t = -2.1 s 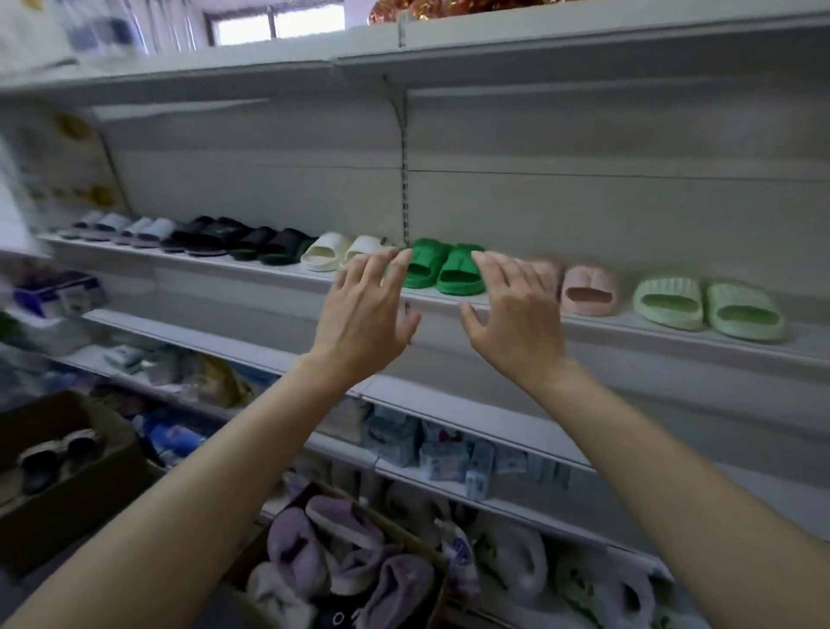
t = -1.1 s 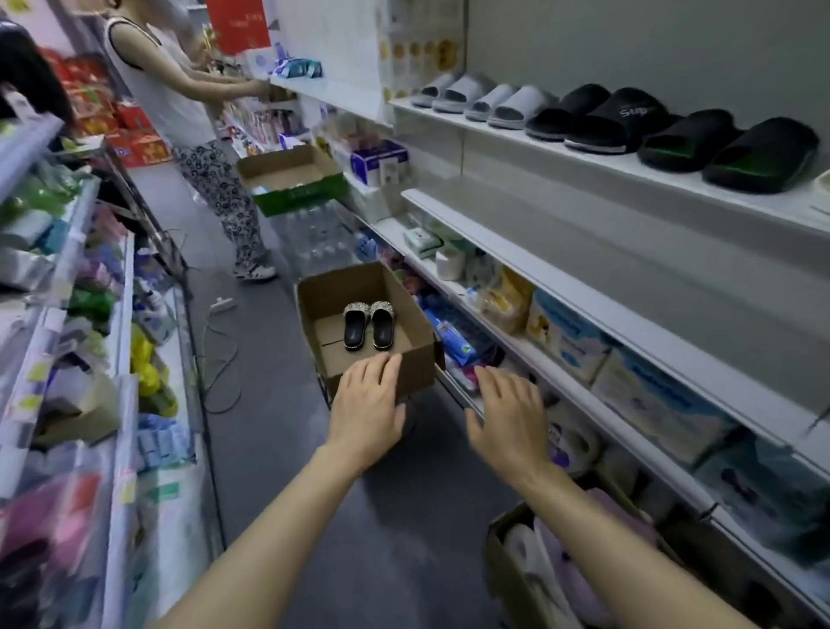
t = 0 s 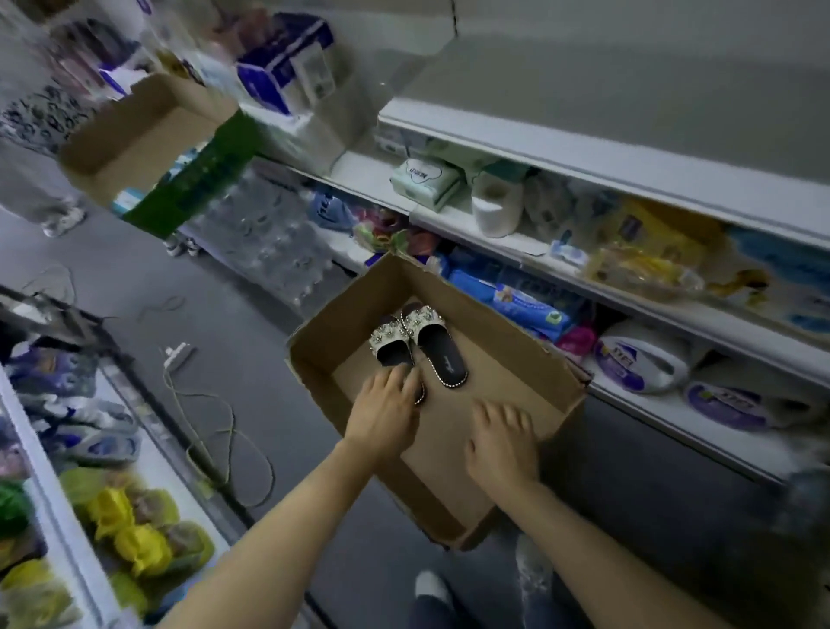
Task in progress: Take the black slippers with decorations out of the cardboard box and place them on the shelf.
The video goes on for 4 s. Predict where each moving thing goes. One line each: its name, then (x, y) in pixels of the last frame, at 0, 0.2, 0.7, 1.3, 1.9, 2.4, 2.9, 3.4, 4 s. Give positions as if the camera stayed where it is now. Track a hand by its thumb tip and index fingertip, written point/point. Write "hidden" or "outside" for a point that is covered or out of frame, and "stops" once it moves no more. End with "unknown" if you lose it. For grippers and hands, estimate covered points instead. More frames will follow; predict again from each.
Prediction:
black slipper with decorated white strap: (436, 345) (436, 345) (438, 346) (437, 341) (428, 359) (426, 374) (440, 374) (761, 341) hidden
black slipper with decorated white strap: (394, 353) (394, 353) (394, 353) (420, 378) (424, 384) (443, 403) (462, 415) outside hidden
left hand: (420, 406)/(420, 360) (395, 360)/(411, 322) (389, 341)/(435, 342) (398, 382)/(431, 343) (413, 371)/(428, 344) (419, 390)/(424, 364) (430, 390)/(441, 361) (699, 394)/(727, 298) unknown
right hand: (467, 434)/(472, 394) (441, 460)/(456, 421) (384, 448)/(411, 422) (381, 375)/(386, 378) (391, 397)/(455, 395) (428, 416)/(466, 410) (446, 433)/(483, 425) (781, 517)/outside unknown

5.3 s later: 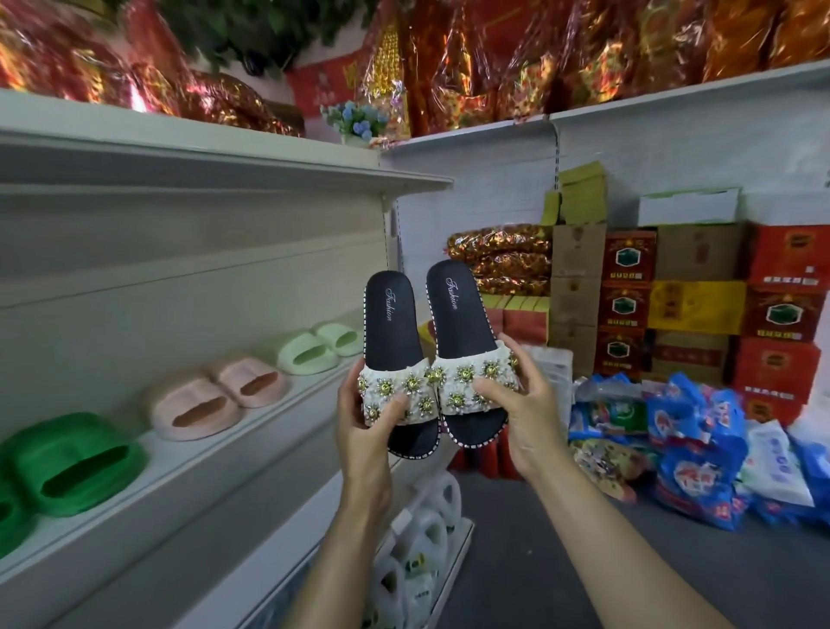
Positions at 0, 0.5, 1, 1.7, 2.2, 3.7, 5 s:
black slipper with decorated white strap: (397, 364) (419, 314) (395, 298) (376, 315) (374, 314) (397, 303) hidden
black slipper with decorated white strap: (467, 353) (462, 301) (423, 289) (394, 309) (393, 307) (404, 295) hidden
left hand: (409, 393)/(368, 356) (432, 328)/(403, 310) (406, 298)/(380, 291) (382, 297)/(363, 312) (387, 307)/(362, 311) (395, 300)/(364, 280) (311, 584)/(256, 539)
right hand: (469, 384)/(495, 334) (468, 312)/(476, 286) (428, 295)/(427, 279) (396, 298)/(395, 300) (393, 311)/(389, 294) (398, 292)/(395, 273) (367, 476)/(342, 438)

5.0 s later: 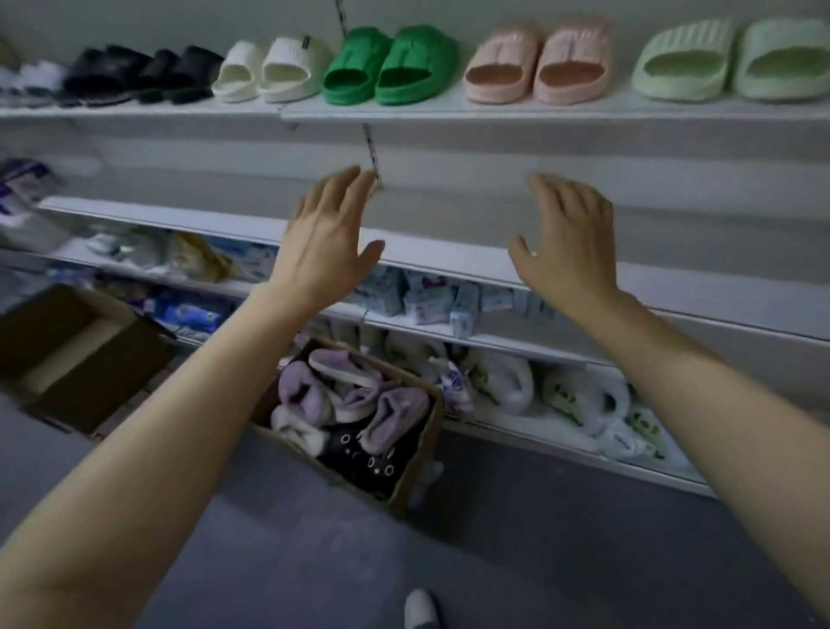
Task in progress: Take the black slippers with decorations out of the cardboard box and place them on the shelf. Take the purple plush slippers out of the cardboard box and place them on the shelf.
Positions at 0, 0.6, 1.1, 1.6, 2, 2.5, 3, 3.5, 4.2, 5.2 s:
purple plush slipper: (345, 367) (345, 367) (345, 367) (343, 364) (348, 371) (338, 368) (319, 363) (289, 352) (145, 231) outside
purple plush slipper: (305, 392) (305, 392) (305, 392) (305, 392) (305, 392) (299, 399) (295, 401) (292, 395) (183, 266) outside
left hand: (377, 242)/(363, 174) (281, 332)/(284, 296) (294, 351)/(306, 330) (324, 350)/(336, 343) (341, 354)/(343, 356) (326, 362)/(333, 359) (306, 361)/(327, 358) (271, 359)/(299, 346) (152, 268)/(173, 235) outside
right hand: (517, 236)/(537, 177) (377, 355)/(390, 324) (359, 383)/(375, 364) (306, 402)/(332, 388) (263, 404)/(297, 392) (263, 411)/(293, 405) (283, 380)/(292, 420) (277, 389)/(294, 405) (174, 288)/(200, 279) outside

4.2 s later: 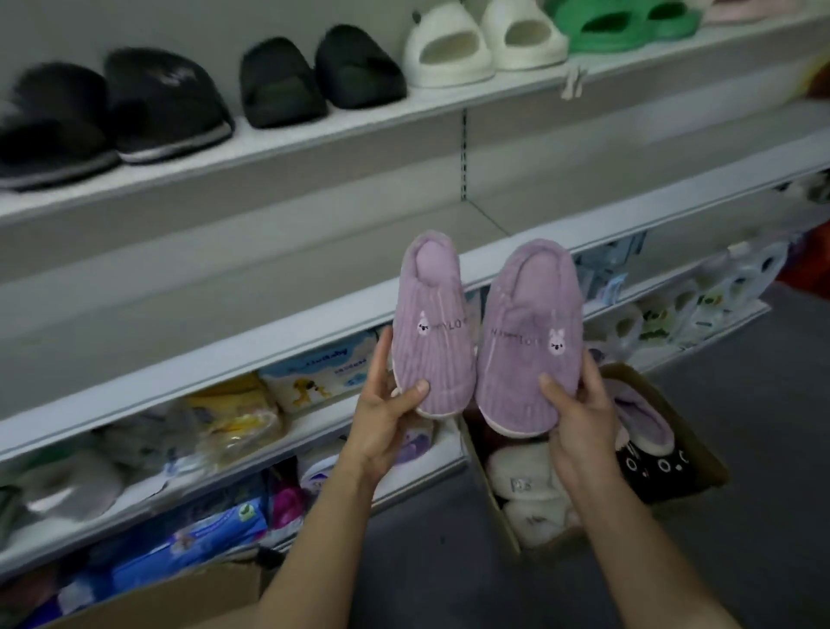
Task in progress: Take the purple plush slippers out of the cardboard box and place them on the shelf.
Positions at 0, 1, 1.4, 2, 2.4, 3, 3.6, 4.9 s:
purple plush slipper: (433, 324) outside outside outside outside outside outside outside
purple plush slipper: (529, 337) outside outside outside outside outside outside outside
left hand: (434, 390)/(400, 333) outside outside outside outside outside outside (8, 417)/outside
right hand: (536, 378)/(565, 339) outside outside (9, 423)/(33, 385) outside/(32, 385) outside outside (121, 401)/(173, 305)

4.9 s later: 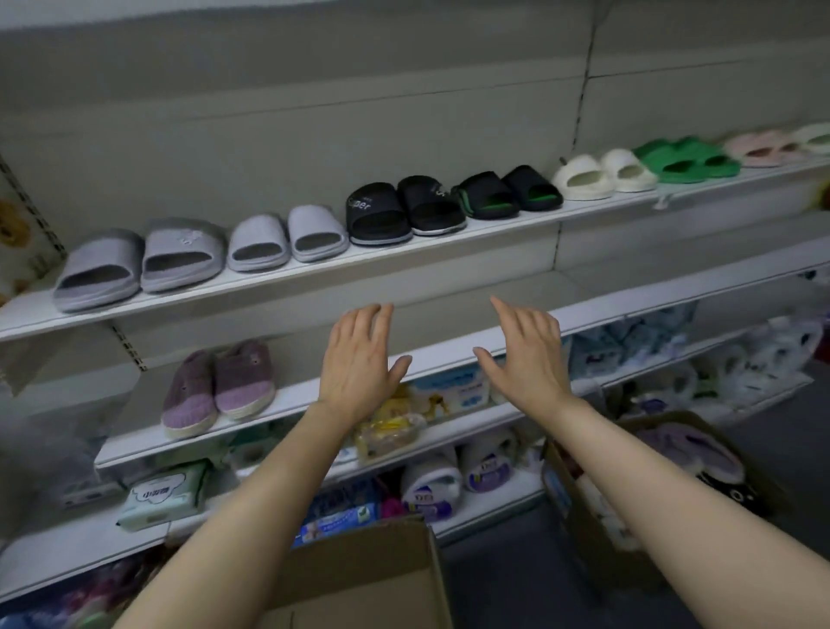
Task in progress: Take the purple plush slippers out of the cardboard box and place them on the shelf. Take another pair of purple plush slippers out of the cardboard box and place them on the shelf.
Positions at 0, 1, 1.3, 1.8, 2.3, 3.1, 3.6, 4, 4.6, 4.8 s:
purple plush slipper: (668, 453) (668, 453) (668, 453) (668, 453) (667, 454) (684, 434) (676, 440) (704, 404) (696, 361) (687, 347)
purple plush slipper: (703, 451) (703, 451) (703, 451) (703, 451) (703, 451) (710, 464) (714, 468) (748, 446) (758, 391) (753, 361)
left hand: (408, 355)/(384, 306) (721, 382)/(716, 339) (697, 408)/(689, 374) (656, 419)/(663, 414) (667, 434)/(667, 438) (689, 432)/(702, 433) (691, 438)/(695, 439) (696, 400)/(698, 392) (677, 365)/(667, 347) (669, 353)/(657, 332)
right hand: (477, 347)/(498, 303) outside (801, 464)/outside (698, 458)/(721, 446) (670, 486)/(702, 462) (701, 470)/(748, 461) (712, 479)/(753, 468) (748, 457)/(789, 443) (783, 420)/(804, 376) (779, 373)/(799, 343)

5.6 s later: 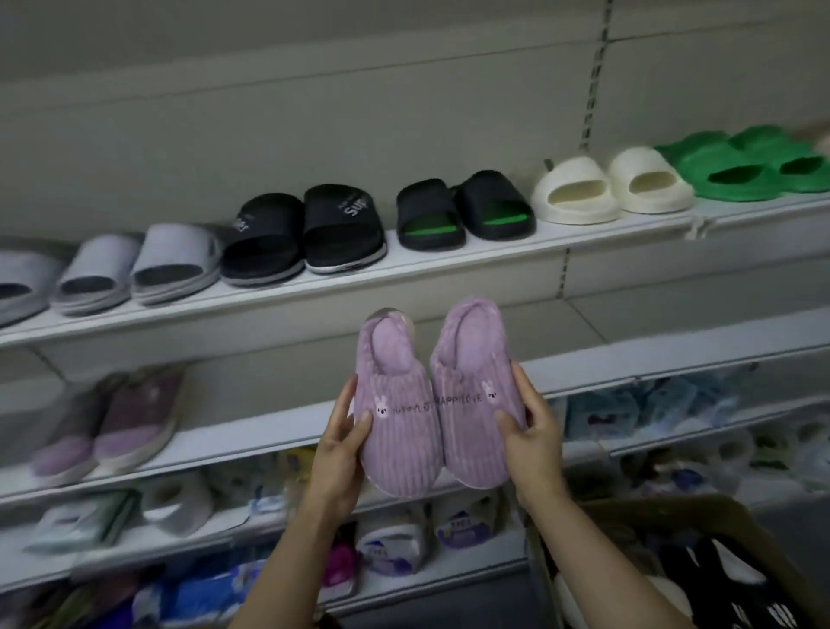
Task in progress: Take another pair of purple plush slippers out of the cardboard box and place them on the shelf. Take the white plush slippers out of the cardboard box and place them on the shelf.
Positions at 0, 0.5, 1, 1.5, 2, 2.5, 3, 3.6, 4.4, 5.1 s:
purple plush slipper: (396, 403) (262, 429) (226, 400) (228, 393) (225, 387) (224, 386) (222, 389) (222, 389) hidden hidden
purple plush slipper: (476, 392) (341, 409) (290, 394) (290, 379) (280, 379) (279, 377) (279, 383) (279, 383) hidden hidden
white plush slipper: (608, 606) (608, 606) (608, 606) (608, 606) (608, 606) (608, 606) (608, 606) (608, 606) (608, 606) (625, 618)
left hand: (376, 414)/(363, 378) (240, 438)/(230, 409) (205, 395)/(205, 380) (243, 406)/(214, 381) (236, 404)/(212, 375) (238, 404)/(212, 374) (243, 400)/(209, 375) (393, 416)/(369, 356) (662, 528)/(667, 471) (603, 612)/(598, 568)
right hand: (496, 416)/(507, 363) (357, 420)/(354, 373) (301, 395)/(300, 381) (257, 415)/(286, 386) (247, 416)/(278, 382) (245, 411)/(277, 376) (269, 404)/(296, 372) (444, 416)/(473, 364) (805, 599)/outside outside

